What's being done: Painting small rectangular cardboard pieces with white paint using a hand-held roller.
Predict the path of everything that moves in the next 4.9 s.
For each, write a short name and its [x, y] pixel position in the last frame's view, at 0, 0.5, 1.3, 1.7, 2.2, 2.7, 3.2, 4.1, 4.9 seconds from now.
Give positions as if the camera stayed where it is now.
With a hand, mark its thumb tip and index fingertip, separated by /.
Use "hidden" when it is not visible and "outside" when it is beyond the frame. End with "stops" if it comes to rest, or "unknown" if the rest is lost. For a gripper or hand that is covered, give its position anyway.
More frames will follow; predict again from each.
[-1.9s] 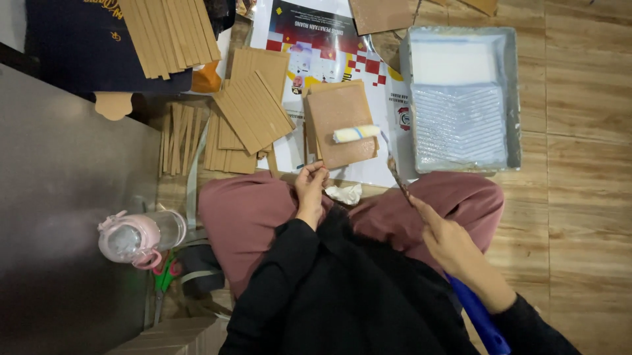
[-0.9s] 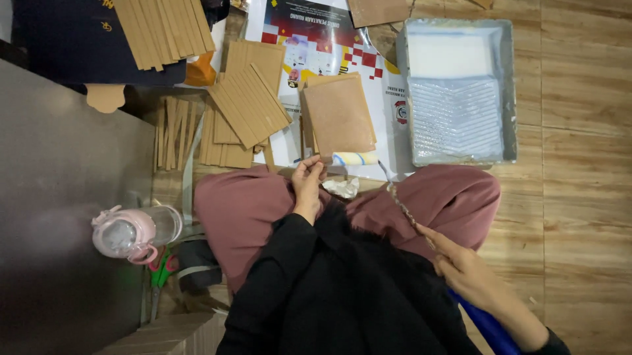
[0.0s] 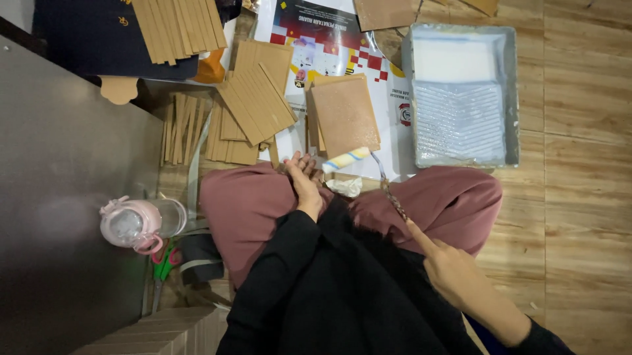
paint roller with blue handle: [405, 217] [402, 214] [424, 220] [520, 174] [480, 169] [485, 160] stops
small brown cardboard rectangle: [346, 119] [346, 119] [346, 120] [348, 121] [349, 122] [346, 123] [305, 17] [314, 4] [312, 7]
left hand: [285, 164]/[298, 152] [283, 164]/[297, 152] [329, 162]/[323, 156] [329, 164]/[325, 156] [332, 164]/[330, 156] [332, 165]/[329, 153] [295, 66]/[290, 54] [300, 38]/[300, 27] [246, 158]/[244, 143]
right hand: [431, 261]/[411, 221] [423, 256]/[409, 218] [454, 255]/[431, 221] [531, 184]/[525, 160] [495, 191]/[498, 177] [438, 121]/[431, 110] [426, 115]/[420, 105] [417, 106]/[407, 98] outside

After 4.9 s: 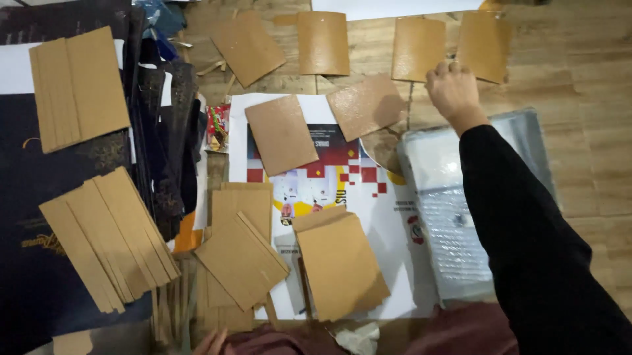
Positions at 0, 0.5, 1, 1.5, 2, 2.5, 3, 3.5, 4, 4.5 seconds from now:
paint roller with blue handle: [462, 221] [462, 221] [462, 221] [462, 221] [462, 221] [462, 221] [526, 291] [540, 323] [532, 276] outside
small brown cardboard rectangle: [419, 49] [424, 44] [421, 35] [341, 262] [341, 261] [343, 240] [342, 244] [341, 244] [344, 235] [341, 237]
right hand: [437, 80]/[438, 79] [432, 71]/[431, 75] [446, 20]/[456, 27] outside [371, 353]/outside [567, 313]/[573, 305] [546, 351]/[547, 319] outside [551, 345]/[537, 308] outside

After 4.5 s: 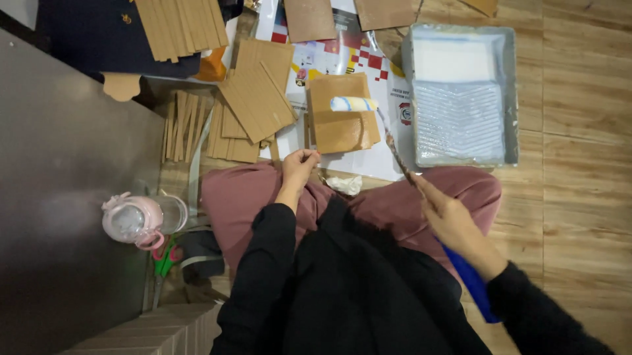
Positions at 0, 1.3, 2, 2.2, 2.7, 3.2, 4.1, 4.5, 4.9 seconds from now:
paint roller with blue handle: [412, 179] [408, 228] [387, 155] [384, 149] [395, 192] [389, 154] [378, 158] [380, 162] [372, 151]
right hand: [423, 207]/[413, 177] [428, 265]/[414, 228] [395, 181]/[384, 153] [393, 171]/[382, 143] [405, 223]/[394, 191] [396, 179]/[387, 151] [392, 191]/[377, 157] [397, 197]/[380, 164] [386, 186]/[371, 154]

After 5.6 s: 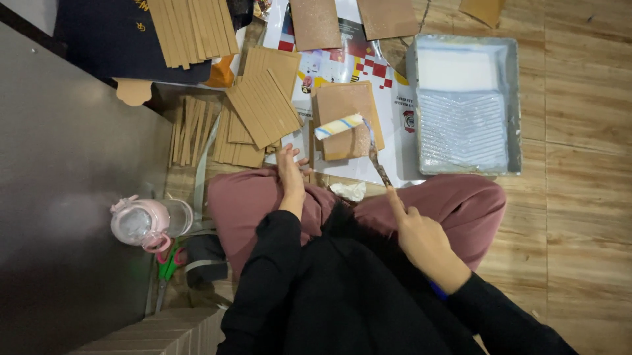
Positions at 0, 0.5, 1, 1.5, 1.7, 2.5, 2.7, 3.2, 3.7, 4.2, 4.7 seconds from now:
paint roller with blue handle: [389, 185] [394, 199] [411, 228] [404, 221] [408, 232] [405, 222] [400, 210] [395, 165] [393, 145] [381, 179] [427, 125]
left hand: [288, 151]/[290, 144] [286, 151]/[289, 144] [286, 150]/[290, 144] [316, 155]/[317, 156] [317, 156]/[319, 154] [324, 160]/[323, 161] stops
right hand: [411, 226]/[392, 189] [419, 241]/[399, 204] [432, 261]/[416, 225] [424, 248]/[411, 217] [431, 259]/[418, 228] [431, 247]/[418, 218] [426, 234]/[411, 203] [410, 176]/[398, 152] [407, 165]/[397, 136] [402, 202]/[387, 176] [448, 149]/[441, 110]

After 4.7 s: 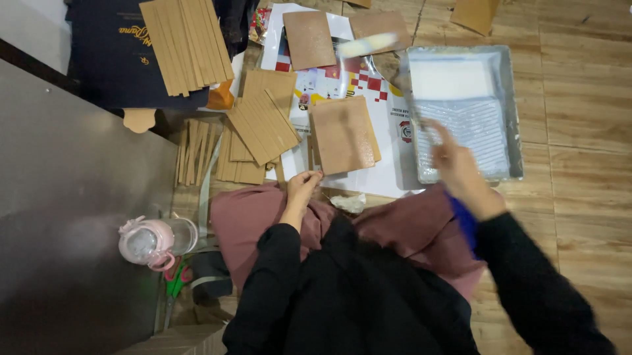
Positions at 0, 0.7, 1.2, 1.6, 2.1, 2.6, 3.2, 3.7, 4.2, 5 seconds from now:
paint roller with blue handle: [427, 133] [487, 183] [476, 182] stops
small brown cardboard rectangle: [343, 136] [344, 139] [342, 139] [344, 140] [338, 144] [337, 145] [335, 143] [390, 56] outside outside
small brown cardboard rectangle: [475, 15] [475, 15] [475, 15] [475, 15] [475, 15] [475, 15] [475, 15] [475, 15] [475, 15] outside
left hand: [321, 176]/[322, 175] [323, 180]/[325, 176] [324, 181]/[326, 178] [326, 182]/[328, 180] [327, 184]/[328, 182] [328, 182]/[329, 182] [324, 182]/[325, 177] [304, 103]/[302, 99] [316, 63]/[318, 63] [323, 52]/[321, 59]
right hand: [438, 158]/[429, 121] [491, 211]/[500, 191] [416, 173]/[413, 165] [382, 175]/[376, 174] [387, 166]/[382, 164] [379, 166]/[378, 166] [378, 161]/[376, 163] [436, 73]/[436, 71] outside [476, 12]/[476, 13]

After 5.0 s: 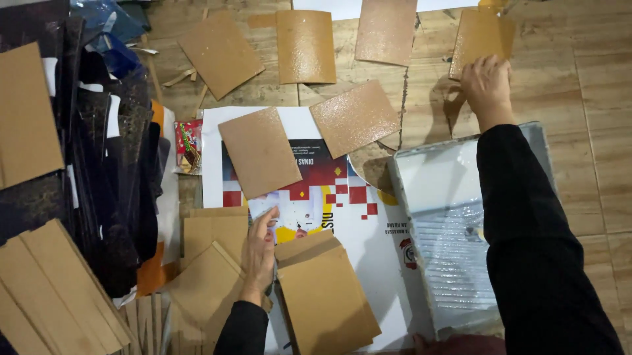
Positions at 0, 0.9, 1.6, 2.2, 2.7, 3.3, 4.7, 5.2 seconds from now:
paint roller with blue handle: [478, 235] [478, 235] [478, 235] [478, 235] [478, 235] [478, 235] [464, 275] [422, 293]
small brown cardboard rectangle: [482, 44] [454, 81] outside [355, 336] [361, 322] [320, 348] [317, 339] [318, 336]
left hand: [269, 239]/[276, 210] [263, 242]/[272, 217] outside outside outside outside outside outside
right hand: [485, 80]/[484, 80] [489, 87]/[487, 78] outside outside [421, 319]/[414, 316] outside outside outside

